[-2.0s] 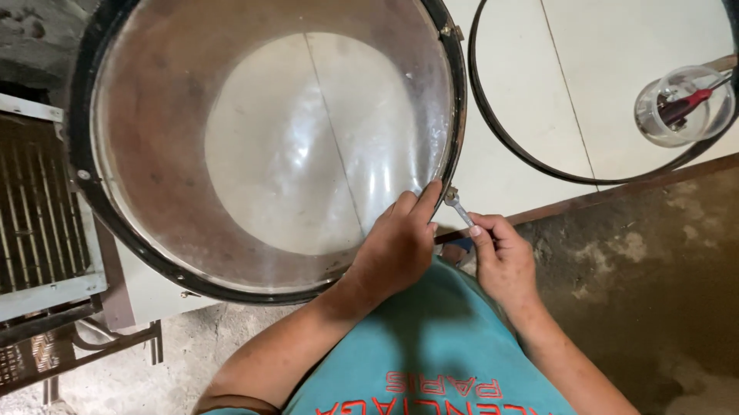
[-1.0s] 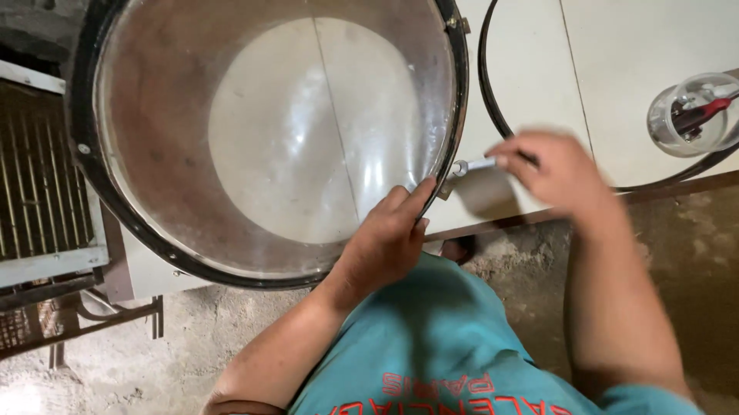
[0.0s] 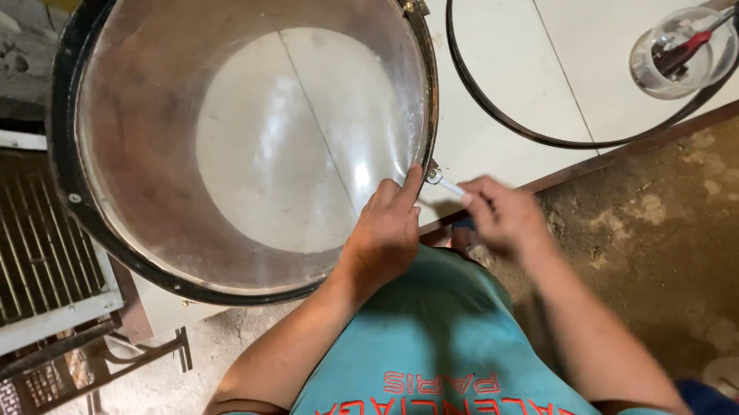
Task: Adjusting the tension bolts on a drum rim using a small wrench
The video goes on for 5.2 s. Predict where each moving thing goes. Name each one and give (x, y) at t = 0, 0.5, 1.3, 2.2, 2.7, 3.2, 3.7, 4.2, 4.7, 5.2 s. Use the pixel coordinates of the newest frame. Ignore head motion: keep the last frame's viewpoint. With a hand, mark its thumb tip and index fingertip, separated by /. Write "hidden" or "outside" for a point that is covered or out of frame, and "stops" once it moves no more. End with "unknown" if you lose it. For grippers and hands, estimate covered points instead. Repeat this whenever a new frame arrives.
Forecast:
small silver wrench: (455, 190) (474, 136) (391, 186) hidden hidden hidden hidden hidden hidden hidden
metal tension bolt: (433, 175) (423, 179) (406, 176) hidden hidden hidden hidden hidden hidden hidden
left hand: (410, 211)/(415, 166) (414, 214)/(402, 167) (373, 205)/(380, 212) (427, 200)/(426, 200) (403, 200)/(411, 187) (423, 176)/(417, 194) (424, 181)/(412, 193) (398, 231)/(405, 190) (393, 212)/(397, 219) (399, 186)/(402, 187)
right hand: (462, 201)/(457, 192) (490, 125)/(477, 125) (492, 191)/(482, 177) (459, 159)/(450, 119) (441, 140)/(430, 120) (456, 129)/(435, 130) (447, 149)/(431, 130) (432, 154)/(430, 132) stops

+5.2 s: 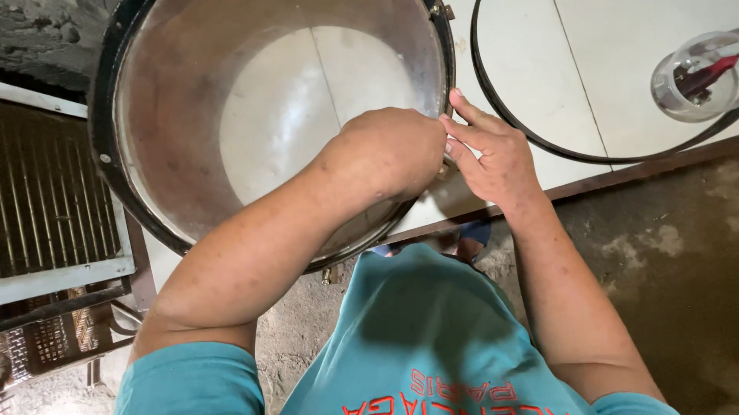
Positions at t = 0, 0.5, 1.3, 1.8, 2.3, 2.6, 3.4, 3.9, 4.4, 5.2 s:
left hand: (407, 170)/(410, 172) (440, 165)/(438, 156) (399, 185)/(408, 187) (428, 170)/(427, 188) (478, 146)/(470, 157) (431, 209)/(426, 181) (427, 176)/(430, 187) (429, 199)/(426, 205) (404, 221)/(422, 179) (445, 167)/(444, 176)
right hand: (446, 141)/(441, 120) (443, 142)/(440, 127) (449, 148)/(454, 115) (442, 172)/(440, 169) (452, 177)/(450, 184) (449, 169)/(449, 170) (455, 170)/(452, 176) (450, 180)/(453, 177) (448, 171)/(449, 169) (467, 170)/(461, 183)

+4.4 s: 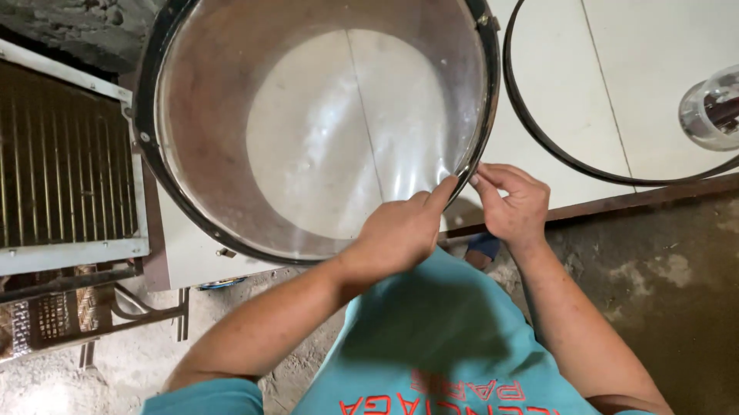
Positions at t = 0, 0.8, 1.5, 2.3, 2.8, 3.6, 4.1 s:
left hand: (428, 218)/(449, 179) (476, 168)/(471, 178) (448, 214)/(457, 174) (448, 195)/(444, 207) (464, 197)/(472, 191) (455, 161)/(459, 180) (452, 206)/(430, 207)
right hand: (473, 174)/(474, 172) (489, 176)/(483, 189) (473, 173)/(472, 171) stops

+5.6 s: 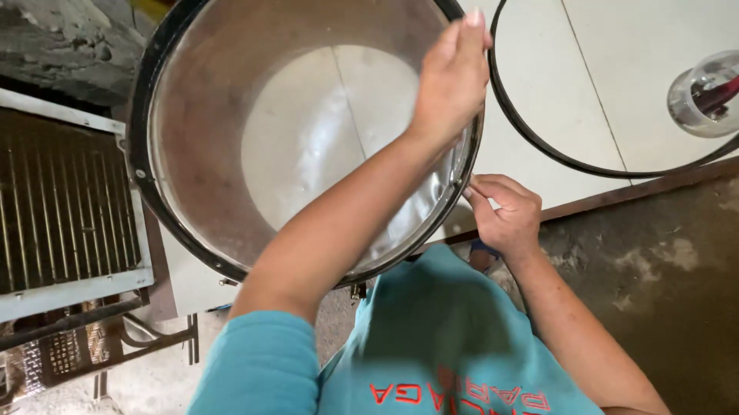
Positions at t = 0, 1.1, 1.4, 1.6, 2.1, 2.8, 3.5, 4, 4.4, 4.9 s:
left hand: (473, 17)/(485, 53) (449, 198)/(438, 214) (464, 209)/(444, 225) (438, 156)/(432, 195) (474, 213)/(450, 234) (519, 54)/(501, 88) (469, 111)/(452, 149) (424, 208)/(421, 229) (439, 257)/(427, 254) (452, 230)/(439, 250)

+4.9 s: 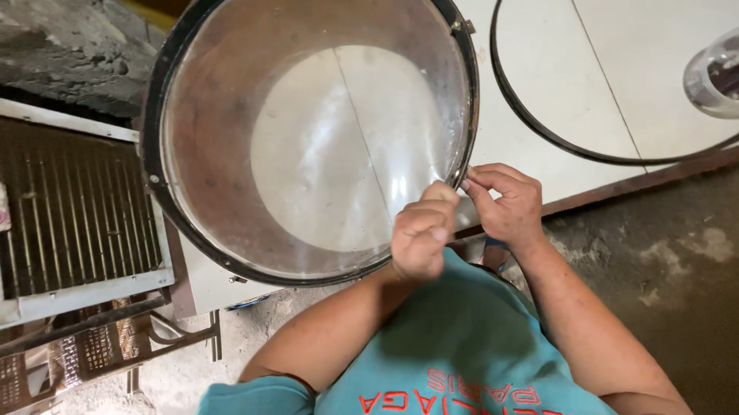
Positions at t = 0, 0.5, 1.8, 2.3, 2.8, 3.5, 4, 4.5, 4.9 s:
small silver wrench: hidden hidden hidden hidden hidden hidden hidden (534, 124) (541, 157)
left hand: (442, 225)/(433, 246) (492, 136)/(478, 168) (390, 185)/(410, 194) (402, 214)/(421, 211) (404, 215)/(406, 241) (458, 42)/(470, 74) (405, 108)/(423, 129) (413, 166)/(423, 137) (450, 177)/(455, 182)
right hand: (465, 178)/(466, 179) (484, 173)/(475, 186) (463, 179)/(464, 182) (464, 179)/(465, 185) (463, 180)/(465, 182) (467, 183)/(466, 181) (448, 200)/(442, 178) (504, 156)/(500, 161) (528, 178)/(515, 171)

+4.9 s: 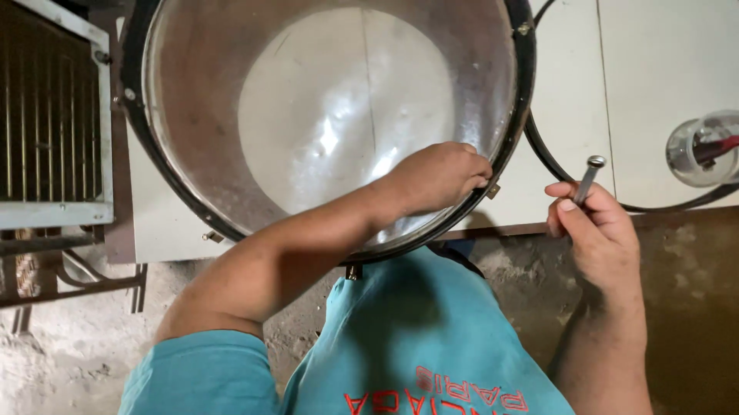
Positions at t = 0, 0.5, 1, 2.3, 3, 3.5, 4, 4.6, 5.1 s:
small silver wrench: (585, 184) (581, 200) (557, 208) (511, 200) (508, 202) (506, 207) (505, 207) (507, 206) (498, 208)
right hand: (566, 201)/(552, 191) (559, 220)/(548, 210) (521, 211)/(531, 190) (496, 191)/(499, 181) stops

